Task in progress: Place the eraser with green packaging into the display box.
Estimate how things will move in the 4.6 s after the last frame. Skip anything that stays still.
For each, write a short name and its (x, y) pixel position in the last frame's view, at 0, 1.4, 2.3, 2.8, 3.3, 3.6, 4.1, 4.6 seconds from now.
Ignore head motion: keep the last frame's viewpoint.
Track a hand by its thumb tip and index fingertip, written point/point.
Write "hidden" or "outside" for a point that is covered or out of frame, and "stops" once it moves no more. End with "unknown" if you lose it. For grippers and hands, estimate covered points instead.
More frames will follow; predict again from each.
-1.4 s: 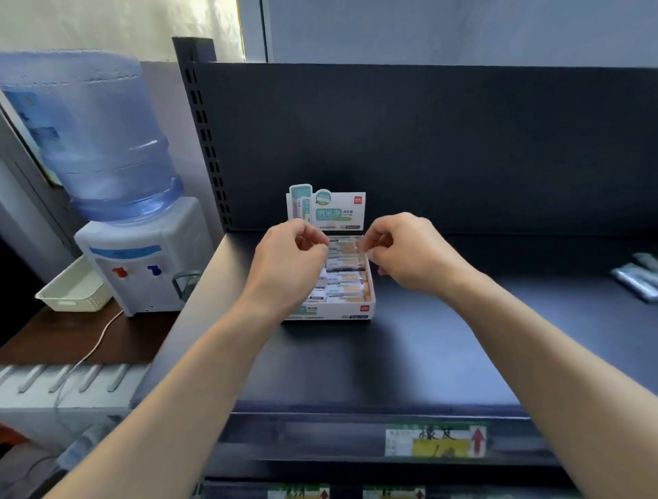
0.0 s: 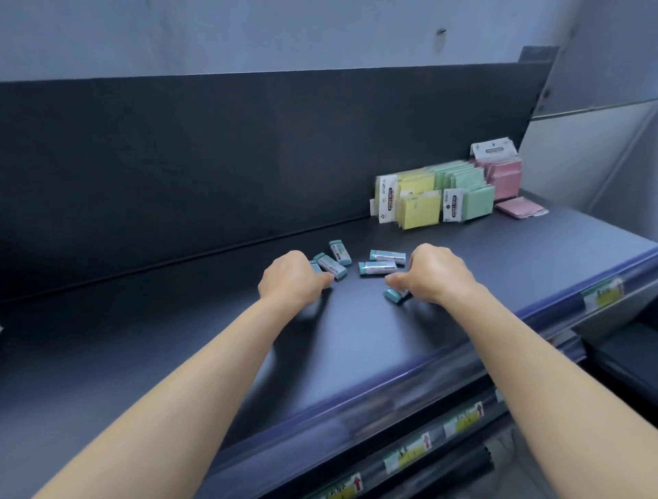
green-wrapped eraser: (316, 268) outside outside outside outside outside outside hidden
green-wrapped eraser: (397, 293) (43, 274) outside outside outside outside outside hidden
left hand: (328, 274)/(304, 280) outside outside outside outside outside (86, 271)/(89, 272) (327, 264)/(323, 265)
right hand: (389, 277)/(415, 280) (63, 279)/(48, 266) outside outside outside outside (144, 248)/(128, 254) (386, 242)/(369, 242)

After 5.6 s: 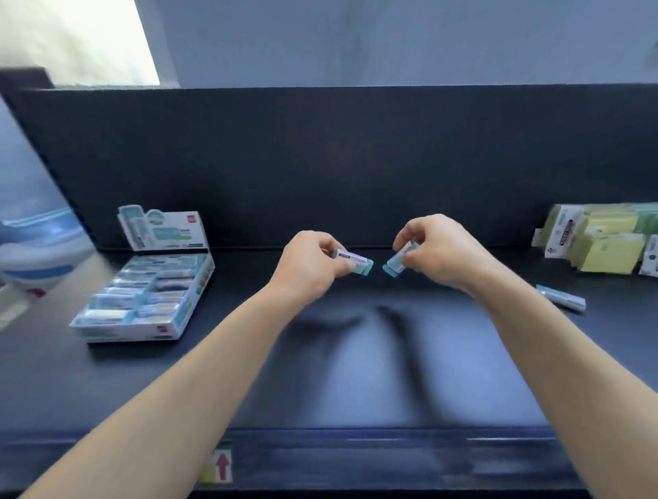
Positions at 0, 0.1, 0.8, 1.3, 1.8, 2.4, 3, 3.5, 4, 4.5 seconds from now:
green-wrapped eraser: (353, 262) (295, 255) (146, 284) (157, 292) (161, 294) hidden hidden hidden hidden hidden
green-wrapped eraser: (401, 259) (347, 249) (174, 257) (175, 268) (175, 261) hidden hidden hidden hidden hidden
green-wrapped eraser: (501, 278) (501, 278) hidden hidden hidden hidden (516, 289) (466, 264) (201, 266) (157, 305)
green-wrapped eraser: (561, 298) (561, 298) hidden hidden hidden hidden (556, 297) (503, 265) (244, 233) (161, 257)
left hand: (354, 261)/(351, 262) (300, 255)/(298, 256) (155, 279)/(143, 272) (147, 276)/(156, 281) (144, 261)/(143, 259) (420, 256)/(422, 257) (531, 276)/(502, 278) (464, 261)/(456, 260) (197, 262)/(184, 258) (152, 298)/(132, 297)
right hand: (408, 254)/(394, 252) (354, 243)/(338, 243) (164, 244)/(146, 247) (158, 255)/(149, 253) (173, 245)/(162, 250) (455, 253)/(443, 255) (561, 302)/(575, 292) (512, 260)/(503, 258) (254, 227)/(240, 224) (159, 247)/(151, 240)

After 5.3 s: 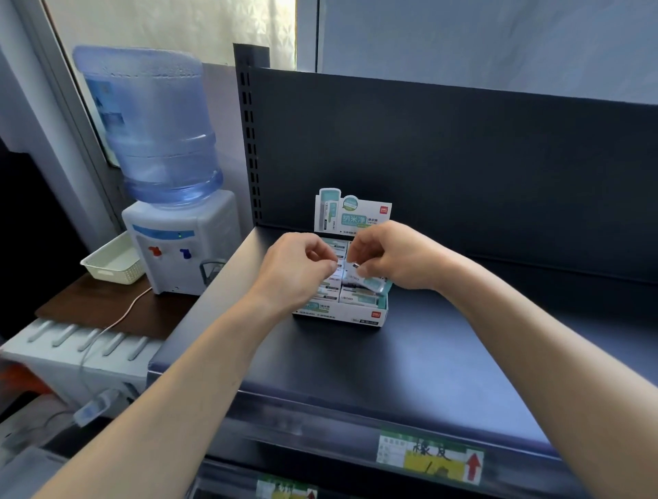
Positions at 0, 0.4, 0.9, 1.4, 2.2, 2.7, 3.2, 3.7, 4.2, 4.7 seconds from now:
left hand: (334, 261)/(338, 263) (326, 259)/(332, 259) (337, 245)/(343, 245) (345, 251)/(348, 254) (333, 225)/(351, 225) (344, 243)/(362, 242) (358, 248)/(361, 252) (354, 240)/(363, 235) (355, 238)/(368, 237) (357, 244)/(366, 242)
right hand: (355, 271)/(349, 264) (348, 278)/(340, 270) (369, 248)/(356, 251) (380, 247)/(378, 248) (390, 230)/(388, 237) (381, 239)/(379, 240) (357, 263)/(375, 256) (387, 239)/(381, 245) (386, 244)/(376, 242) (382, 244)/(376, 243)

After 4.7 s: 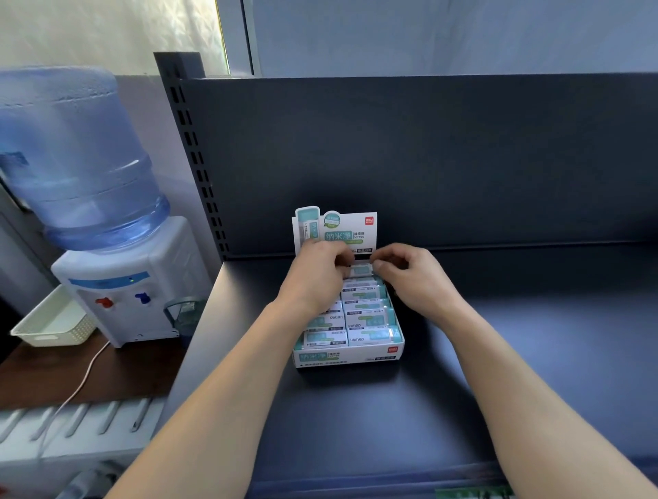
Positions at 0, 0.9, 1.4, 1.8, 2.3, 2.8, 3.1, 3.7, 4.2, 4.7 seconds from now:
left hand: (347, 266)/(357, 261) (356, 267)/(356, 266) (371, 296)/(364, 292) (344, 296)/(347, 293) (316, 310)/(304, 287) (308, 313)/(306, 288) (308, 299)/(307, 276) (337, 284)/(350, 275) (309, 279)/(322, 267) (308, 268)/(314, 253)
right hand: (375, 260)/(368, 260) (366, 277)/(368, 271) (364, 289)/(375, 278) (373, 323)/(377, 294) (361, 298)/(377, 282) (361, 291)/(377, 282) (366, 277)/(362, 281) (367, 287)/(371, 283) (368, 265)/(365, 254) (360, 262)/(363, 254)

